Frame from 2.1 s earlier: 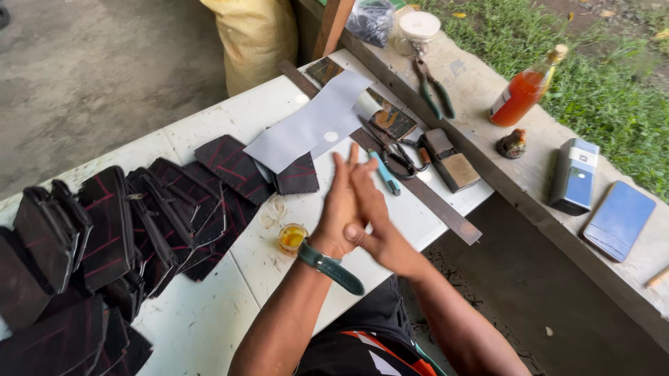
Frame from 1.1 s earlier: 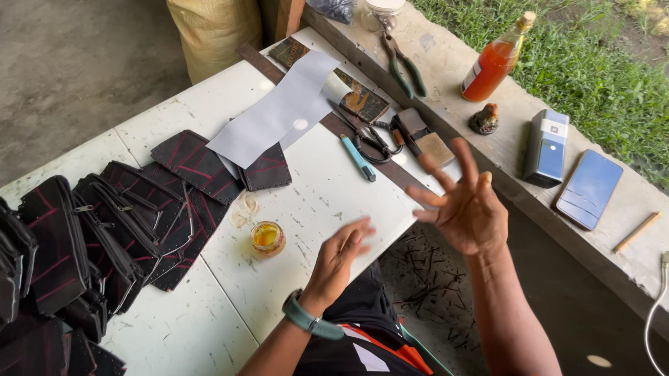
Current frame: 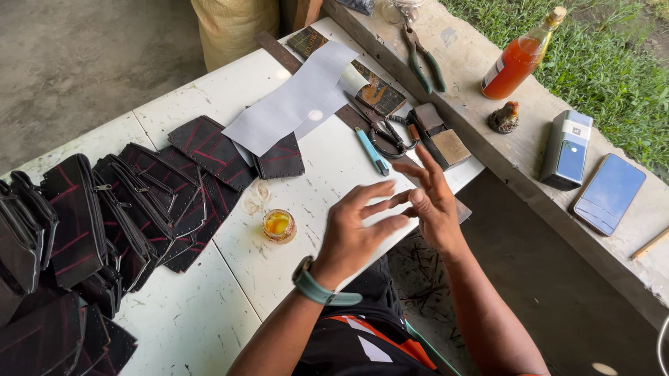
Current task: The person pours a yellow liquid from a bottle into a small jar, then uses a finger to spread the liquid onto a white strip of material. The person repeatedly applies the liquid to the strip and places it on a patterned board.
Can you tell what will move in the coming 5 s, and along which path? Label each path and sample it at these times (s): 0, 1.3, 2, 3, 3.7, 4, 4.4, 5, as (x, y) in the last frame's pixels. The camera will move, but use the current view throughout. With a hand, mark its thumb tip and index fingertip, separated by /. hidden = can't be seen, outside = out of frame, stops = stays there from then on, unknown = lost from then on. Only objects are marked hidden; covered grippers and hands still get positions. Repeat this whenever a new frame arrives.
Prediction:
glass bottle of amber liquid: (516, 63) (516, 63) (514, 52) (346, 246) (296, 349) (288, 330) (226, 300) (247, 236)
bottle cork stopper: (559, 14) (559, 14) (553, 9) (364, 228) (305, 359) (428, 234) (499, 161) (374, 220)
dark glue-crusted lid: (504, 118) (472, 142) (506, 124) stops
left hand: (398, 213)/(391, 191) (398, 246)/(393, 216) (332, 257)/(315, 237) (328, 270)/(293, 217) (331, 358)/(349, 283) (329, 335)/(334, 267) (253, 301)/(253, 244) (227, 230)/(257, 188)
right hand: (416, 191)/(418, 147) (462, 149)/(496, 114) (491, 64)/(535, 44) (358, 240)/(375, 173) (368, 301)/(386, 281) (372, 263)/(391, 273) (530, 127)/(503, 148) (396, 212)/(392, 204)

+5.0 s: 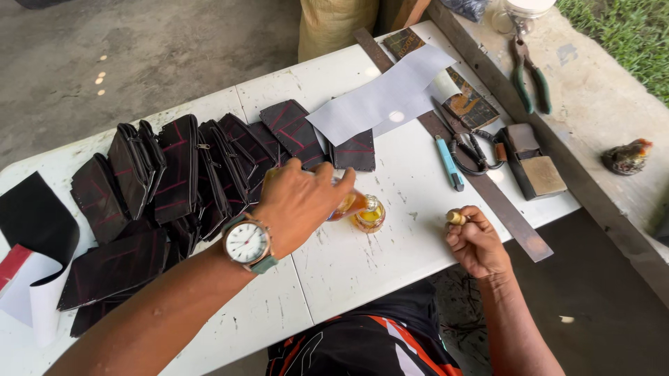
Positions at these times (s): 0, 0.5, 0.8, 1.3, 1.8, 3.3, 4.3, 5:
glass bottle of amber liquid: (341, 204) (320, 181) (316, 180) (309, 182) (300, 179) (302, 174) (289, 176) (292, 172)
bottle cork stopper: (456, 218) (461, 219) (457, 219) (456, 219) (449, 213) (453, 208) (442, 209) (438, 206)
left hand: (310, 202)/(343, 170) (340, 196)/(352, 164) (343, 201)/(354, 163) (333, 202)/(349, 165) (328, 194)/(341, 164) (349, 192)/(347, 170) (311, 206)/(334, 158) (308, 209)/(338, 155)
right hand: (468, 224)/(465, 215) (472, 220)/(461, 200) (469, 220)/(458, 202) (469, 218)/(456, 203) (464, 213)/(452, 198) (467, 203)/(459, 193) (456, 210)/(449, 194) (452, 207)/(448, 193)

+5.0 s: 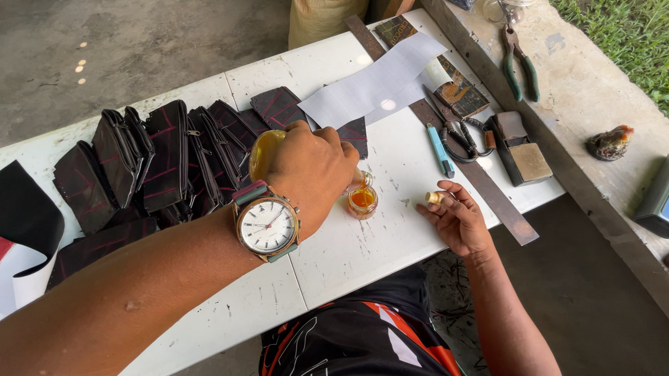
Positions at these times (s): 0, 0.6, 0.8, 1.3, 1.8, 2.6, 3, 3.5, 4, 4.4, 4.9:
left hand: (303, 201)/(334, 145) (303, 197)/(331, 146) (307, 192)/(330, 145) (300, 195)/(328, 142) (299, 197)/(331, 136) (300, 194)/(333, 134) (303, 190)/(334, 132) (301, 193)/(333, 133) (299, 191)/(332, 132) (298, 194)/(331, 133) (306, 187)/(328, 131)

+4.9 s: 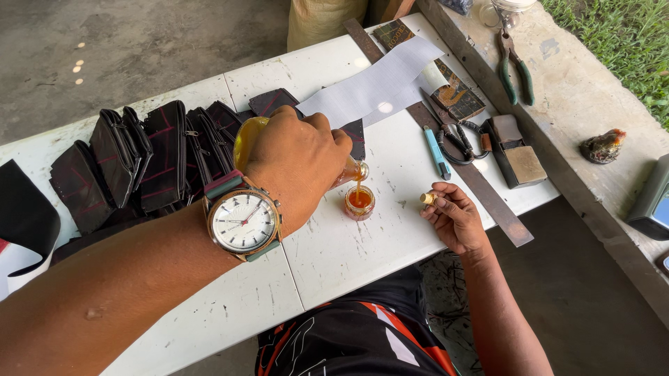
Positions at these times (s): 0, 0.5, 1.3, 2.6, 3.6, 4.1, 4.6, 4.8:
glass bottle of amber liquid: (276, 153) (277, 156) (318, 187) (311, 180) (303, 149) (421, 129) (648, 53) (631, 59)
bottle cork stopper: (428, 198) (426, 198) (375, 180) (356, 175) (362, 143) (477, 89) outside outside
left hand: (300, 189)/(322, 133) (289, 190)/(318, 139) (299, 209)/(317, 161) (295, 189)/(313, 154) (278, 160)/(298, 120) (412, 162)/(406, 90) (348, 136)/(336, 105) (368, 140)/(357, 101)
right hand: (440, 198)/(436, 188) (439, 203)/(435, 194) (385, 195)/(385, 179) (365, 191)/(364, 175) (380, 160)/(382, 142) (387, 168)/(397, 127) (613, 62)/(668, 54) (598, 73)/(650, 69)

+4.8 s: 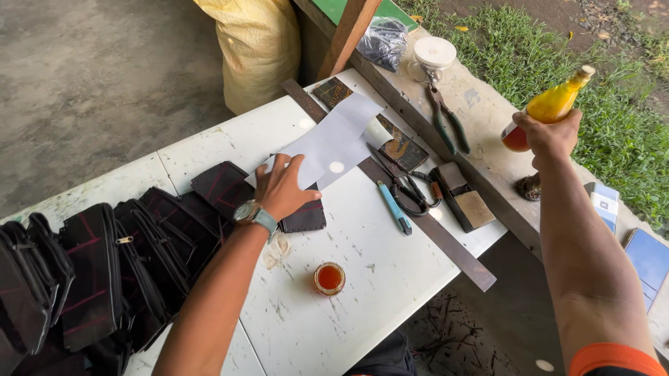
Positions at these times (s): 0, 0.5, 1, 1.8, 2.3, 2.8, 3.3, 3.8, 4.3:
glass bottle of amber liquid: (544, 110) (544, 122) (530, 135) stops
bottle cork stopper: (586, 72) (584, 88) (579, 89) (579, 89) (579, 89) (579, 89) (579, 89) hidden hidden
small glass jar: (329, 279) (329, 279) (329, 279) (329, 279) (329, 279) (356, 247) (367, 200) (362, 203) (362, 203)
dark patterned board: (376, 126) (376, 126) (370, 123) (409, 109) (195, 215) (299, 374) (353, 312) (342, 315) (350, 308)
white strip of material: (322, 144) (328, 140) (314, 159) (288, 174) (288, 174) (288, 174) (288, 174) (288, 174) (293, 160)
left hand: (317, 197)/(300, 157) (315, 192)/(300, 164) (294, 210)/(278, 182) (319, 175)/(293, 148) (268, 316)/(161, 205) outside/(255, 353) (346, 360)/(341, 290) (337, 291)/(311, 232) (248, 178)/(231, 166)
right hand: (517, 117)/(557, 114) (515, 126)/(559, 120) (411, 156)/(416, 129) (467, 141)/(467, 136) outside/(386, 263) (345, 264)/(361, 219) (357, 216)/(376, 170) (411, 253)/(421, 225) (384, 320)/(386, 271)

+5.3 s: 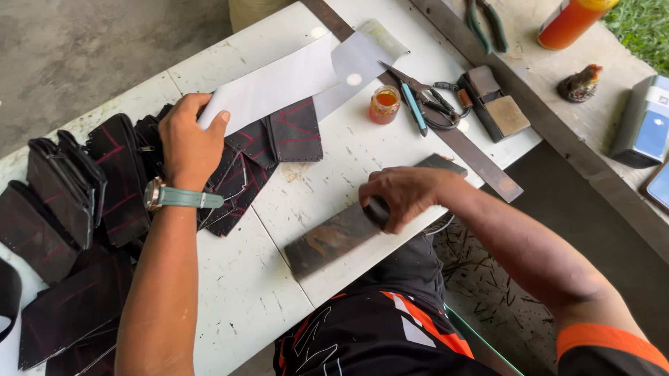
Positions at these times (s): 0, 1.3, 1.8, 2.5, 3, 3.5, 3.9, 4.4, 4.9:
dark patterned board: (371, 216) (365, 189) (361, 186) (356, 190) stops
white strip of material: (272, 86) (258, 104) (247, 112) (237, 132) stops
left hand: (225, 113)/(210, 99) (223, 113)/(207, 95) (214, 119)/(197, 103) (258, 179)/(240, 146) (302, 224)/(300, 212) (302, 225)/(298, 228) (309, 225)/(305, 229) (304, 221)/(305, 221) (292, 213)/(290, 212)
right hand: (391, 228)/(367, 204) (345, 193)/(352, 190) (352, 173)/(354, 170) (315, 217)/(312, 207) (313, 211)/(320, 196) (418, 219)/(417, 210) (342, 172)/(344, 169) (388, 154)/(386, 160) (404, 224)/(401, 215)

